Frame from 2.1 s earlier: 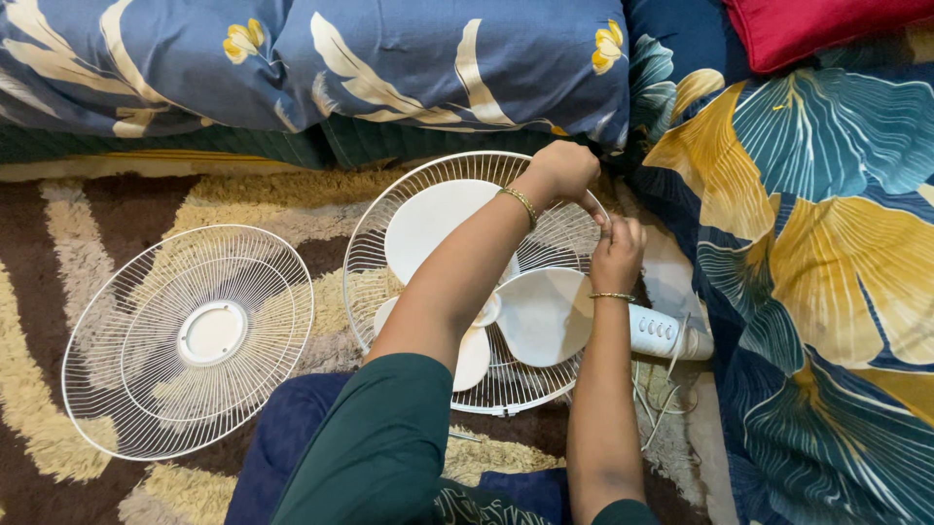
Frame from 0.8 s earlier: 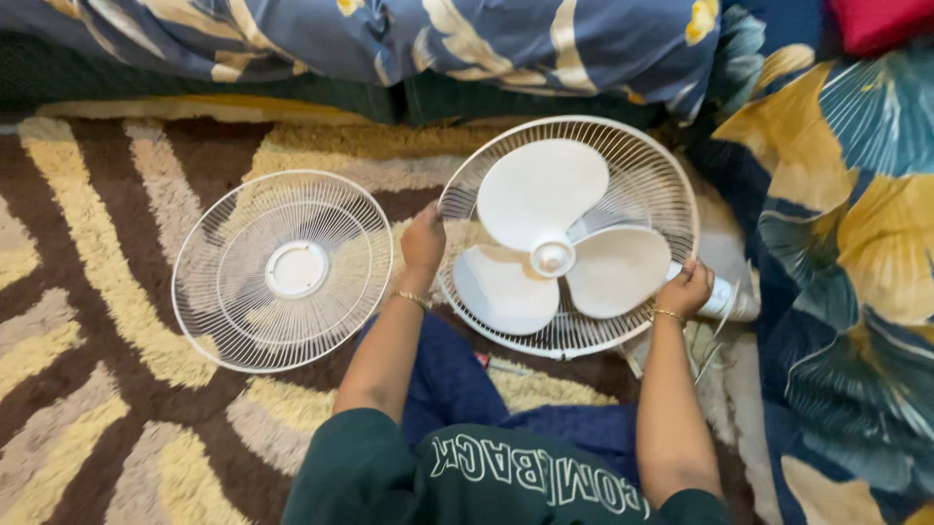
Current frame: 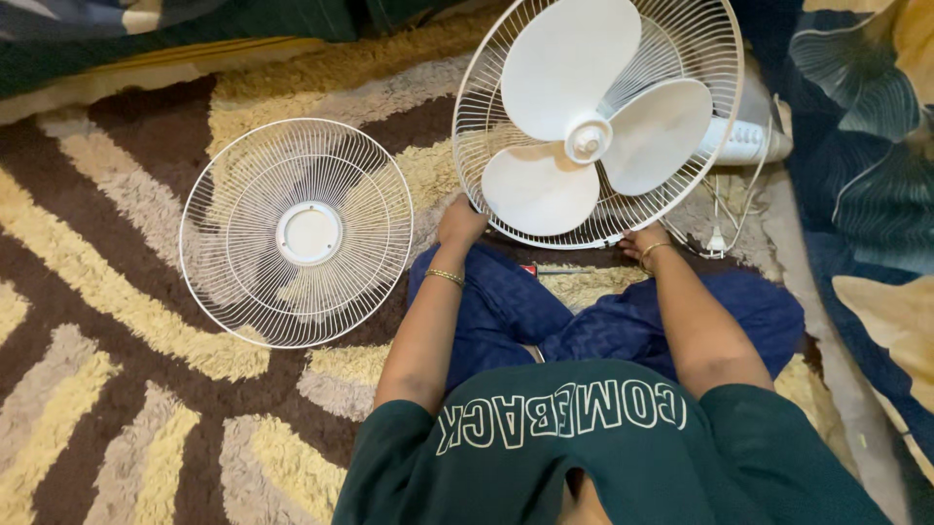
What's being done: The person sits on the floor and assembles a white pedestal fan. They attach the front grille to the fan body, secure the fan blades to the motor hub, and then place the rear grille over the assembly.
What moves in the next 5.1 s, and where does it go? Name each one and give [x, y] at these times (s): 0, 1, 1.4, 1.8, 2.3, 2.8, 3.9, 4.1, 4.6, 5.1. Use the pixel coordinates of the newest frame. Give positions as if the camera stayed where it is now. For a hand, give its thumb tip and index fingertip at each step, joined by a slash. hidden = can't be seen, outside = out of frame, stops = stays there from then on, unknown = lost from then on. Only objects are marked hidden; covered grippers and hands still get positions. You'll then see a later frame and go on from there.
white fan body with rear wire grille: [598, 128] [598, 95] [585, 96] [547, 120] [543, 115] [567, 105] [569, 114] [567, 110] [541, 135] [533, 178]
white three-blade fan propeller: [587, 139] [594, 98] [586, 99] [547, 117] [544, 107] [571, 98] [564, 104] [564, 99] [539, 122] [540, 177]
small round white blade cap: [588, 141] [597, 100] [587, 99] [549, 115] [544, 102] [573, 90] [565, 94] [565, 90] [541, 115] [542, 176]
left hand: [488, 210]/[472, 203] [522, 205]/[513, 203] [524, 217]/[518, 214] [547, 251]/[543, 252] [568, 253]/[566, 252] [562, 243]/[573, 221] [560, 221]/[558, 207] [558, 230]/[543, 213] [456, 202]/[438, 209] [515, 366]/[529, 338]
right hand: [620, 229]/[622, 220] [620, 204]/[632, 194] [625, 206]/[636, 196] [664, 180]/[674, 184] [652, 189]/[660, 178] [602, 236]/[603, 210] [616, 208]/[612, 196] [606, 221]/[615, 211] [623, 221]/[652, 202] [669, 213]/[669, 209]

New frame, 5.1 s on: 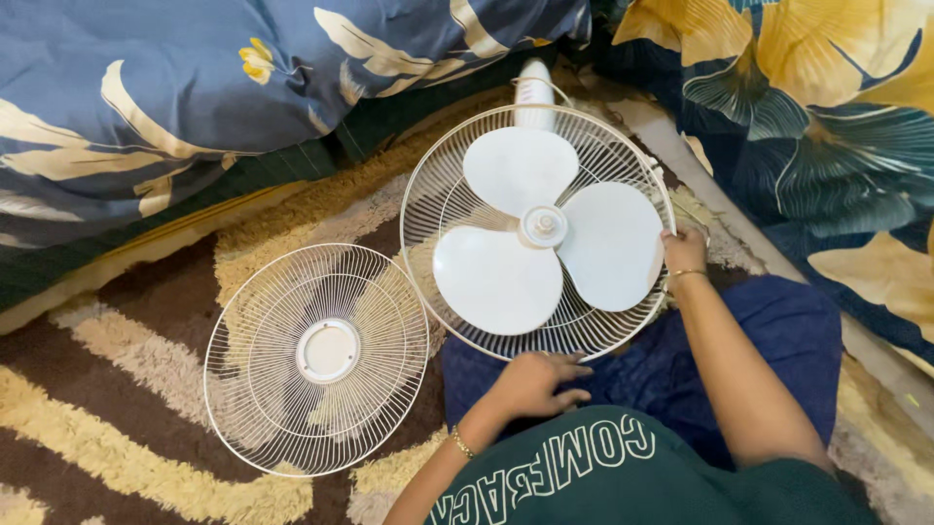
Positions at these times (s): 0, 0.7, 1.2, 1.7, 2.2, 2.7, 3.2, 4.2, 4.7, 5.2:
white fan body with rear wire grille: [537, 229] [532, 226] [535, 226] [544, 237] [538, 247] [536, 256] [530, 268] [498, 267] [504, 271] [504, 273]
white three-blade fan propeller: [543, 226] [537, 222] [537, 221] [541, 238] [541, 250] [547, 258] [540, 270] [499, 258] [506, 260] [507, 264]
small round white blade cap: [544, 225] [538, 220] [538, 218] [542, 236] [544, 249] [548, 257] [540, 271] hidden hidden hidden
left hand: [584, 398]/[586, 369] [598, 366]/[596, 351] [585, 357]/[583, 347] [556, 371]/[565, 356] [402, 273]/[365, 263] [418, 301]/[417, 292] [426, 353]/[421, 345] [542, 229]/[508, 191] [549, 247]/[529, 193] [554, 259]/[539, 205]
right hand: [660, 227]/[659, 223] [641, 223]/[672, 206] [647, 221]/[679, 211] [642, 237]/[688, 219] [631, 236]/[674, 210] [643, 214]/[637, 217] [627, 182]/[629, 188] [575, 195]/[609, 185] [584, 210]/[605, 210] [563, 173]/[580, 164]

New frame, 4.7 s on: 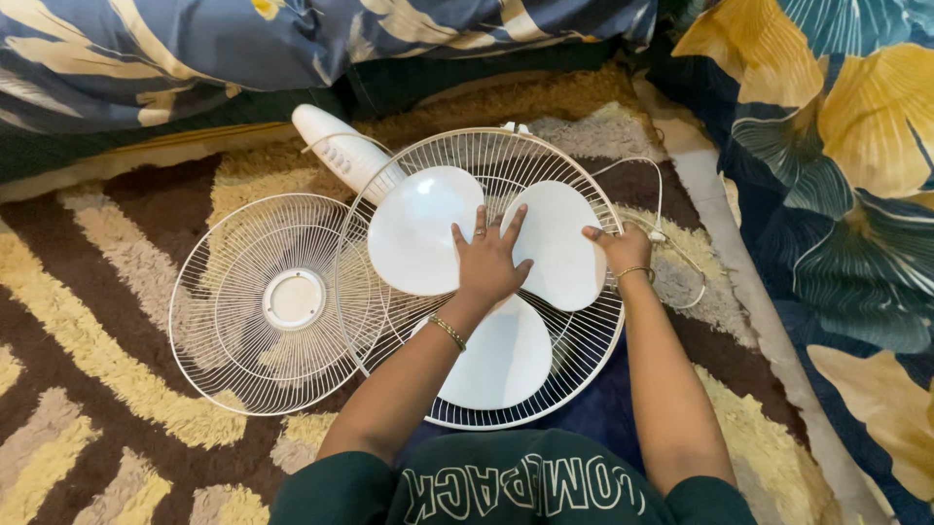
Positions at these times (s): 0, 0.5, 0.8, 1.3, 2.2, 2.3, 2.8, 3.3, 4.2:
white fan body with rear wire grille: [482, 274] [480, 277] [481, 275] [481, 280] [480, 283] [479, 283] [480, 278] [460, 274] [491, 279]
white three-blade fan propeller: [487, 264] [486, 269] [485, 270] [486, 274] [487, 278] [486, 277] [481, 271] [456, 268] [493, 276]
left hand: [529, 265]/[523, 205] [530, 278]/[528, 220] [530, 280]/[529, 223] [532, 280]/[530, 225] [525, 269]/[512, 218] [525, 267]/[513, 216] [514, 250]/[491, 204] [482, 243]/[454, 206] [544, 275]/[525, 241]
right hand: [584, 232]/[607, 238] [571, 190]/[594, 183] [554, 187]/[569, 176] [562, 186]/[590, 184] [599, 250]/[602, 251] [597, 248]/[604, 249] [596, 224]/[615, 240] [588, 280]/[606, 277] [601, 236]/[612, 238]

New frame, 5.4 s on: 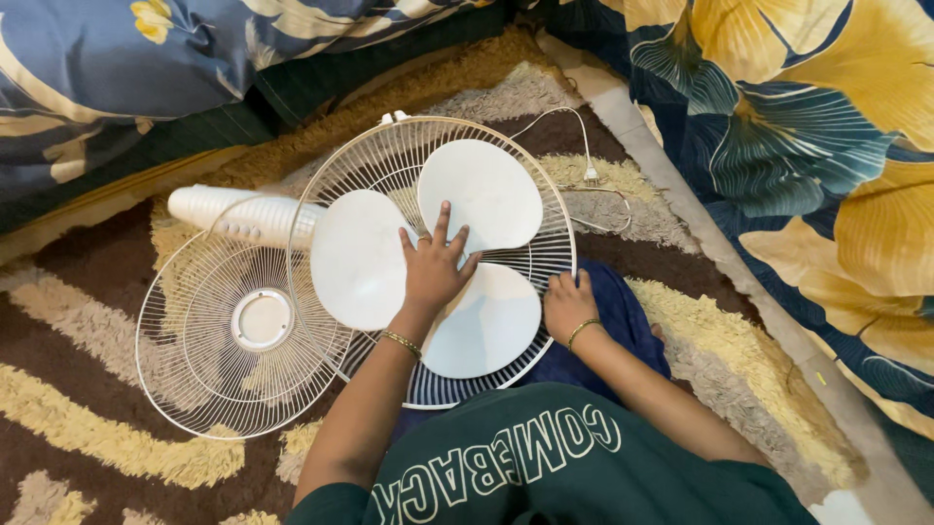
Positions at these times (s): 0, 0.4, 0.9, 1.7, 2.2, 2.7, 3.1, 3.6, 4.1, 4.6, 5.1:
white fan body with rear wire grille: [433, 261] [436, 252] [433, 251] [448, 242] [484, 238] [499, 248] [514, 235] [511, 238] [504, 241] [499, 248] [492, 244]
white three-blade fan propeller: [435, 260] [437, 257] [426, 253] [432, 246] [461, 241] [476, 257] [499, 235] [496, 238] [492, 241] [485, 256] [478, 254]
small round white blade cap: hidden hidden hidden hidden hidden hidden [502, 235] [498, 238] [494, 242] [485, 258] [476, 255]
left hand: [479, 256]/[463, 230] [475, 266]/[472, 238] [460, 268]/[466, 241] [442, 227]/[416, 192] [474, 222]/[452, 186] [488, 239]/[467, 205] [377, 296]/[340, 276] [372, 296]/[362, 300] [346, 220]/[347, 224] [357, 298]/[346, 295] [368, 322]/[341, 300]
right hand: [549, 303]/[552, 298] [498, 384]/[526, 360] [498, 270]/[487, 256] [568, 213]/[581, 213] [557, 335]/[584, 360] [608, 225]/[633, 210] [621, 241]/[630, 232] [621, 245]/[634, 237] [623, 245]/[633, 239] [616, 232]/[627, 220] [483, 263]/[477, 247]

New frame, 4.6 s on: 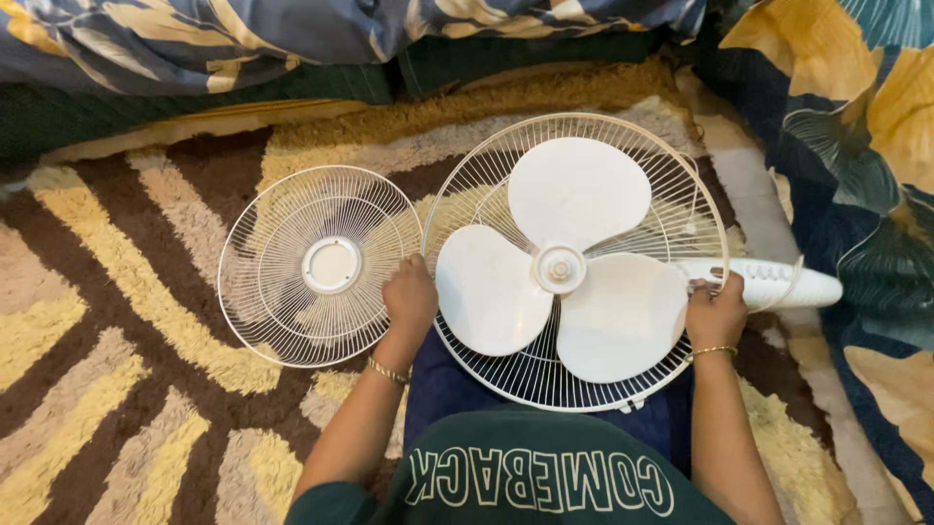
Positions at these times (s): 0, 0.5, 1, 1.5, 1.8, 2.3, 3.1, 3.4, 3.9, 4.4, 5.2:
white three-blade fan propeller: [559, 268] [554, 264] [546, 262] [563, 257] [567, 259] [564, 255] [566, 247] [569, 249] [568, 249] [565, 246] [573, 254]
small round white blade cap: [559, 270] [554, 264] [544, 262] [562, 255] [566, 257] [568, 249] [570, 237] [568, 238] [565, 240] [561, 242] [576, 255]
left hand: [425, 273]/[416, 267] [429, 298]/[411, 270] [519, 307]/[505, 217] [557, 311]/[505, 231] [561, 314]/[500, 248] [561, 310]/[499, 245] [557, 293]/[505, 231] [546, 284]/[504, 232] [543, 281]/[505, 230] [537, 278]/[498, 226] [551, 289]/[503, 244]
right hand: [701, 281]/[716, 272] [558, 274]/[557, 257] [548, 276]/[551, 264] [575, 253]/[579, 254] [567, 243]/[581, 245] [559, 236]/[575, 245] [561, 226]/[584, 247] [567, 223]/[590, 246] [570, 250]/[563, 237] [559, 252]/[561, 232] [577, 251]/[590, 251]

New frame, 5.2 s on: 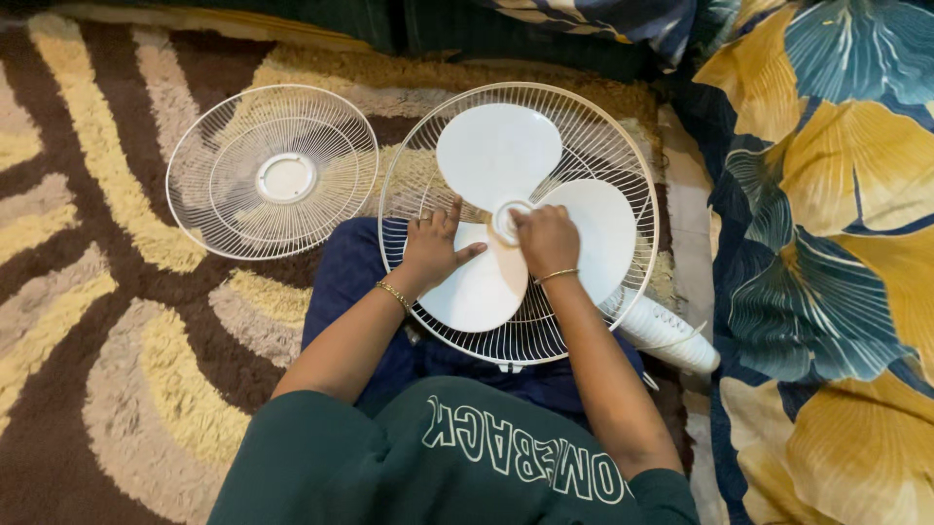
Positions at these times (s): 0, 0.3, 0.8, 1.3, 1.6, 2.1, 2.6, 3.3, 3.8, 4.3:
white fan body with rear wire grille: [520, 225] [519, 215] [520, 223] [517, 219] [517, 219] [517, 219] [522, 200] [523, 197] [522, 198] [527, 211]
white three-blade fan propeller: [514, 223] [514, 211] [513, 226] [517, 227] [517, 233] [522, 227] [390, 118] [402, 133] [384, 130] [410, 120]
small round white blade cap: [514, 222] [514, 211] [510, 221] [604, 233] [612, 255] [625, 285] hidden hidden hidden hidden
left hand: [484, 249]/[453, 193] [485, 247]/[453, 191] [482, 263]/[452, 210] [470, 253]/[428, 210] [459, 234]/[459, 258] [473, 219]/[481, 222] [347, 149]/[382, 146] [363, 159]/[395, 162] [355, 165]/[393, 163] [372, 155]/[404, 153]
right hand: [514, 216]/[529, 224] [529, 227]/[528, 204] [504, 233]/[508, 215] [620, 223]/[610, 218] [613, 258]/[642, 256] [626, 254]/[626, 261] [534, 238]/[556, 195] [511, 236]/[530, 188] [511, 234]/[530, 186] [636, 203]/[657, 195]

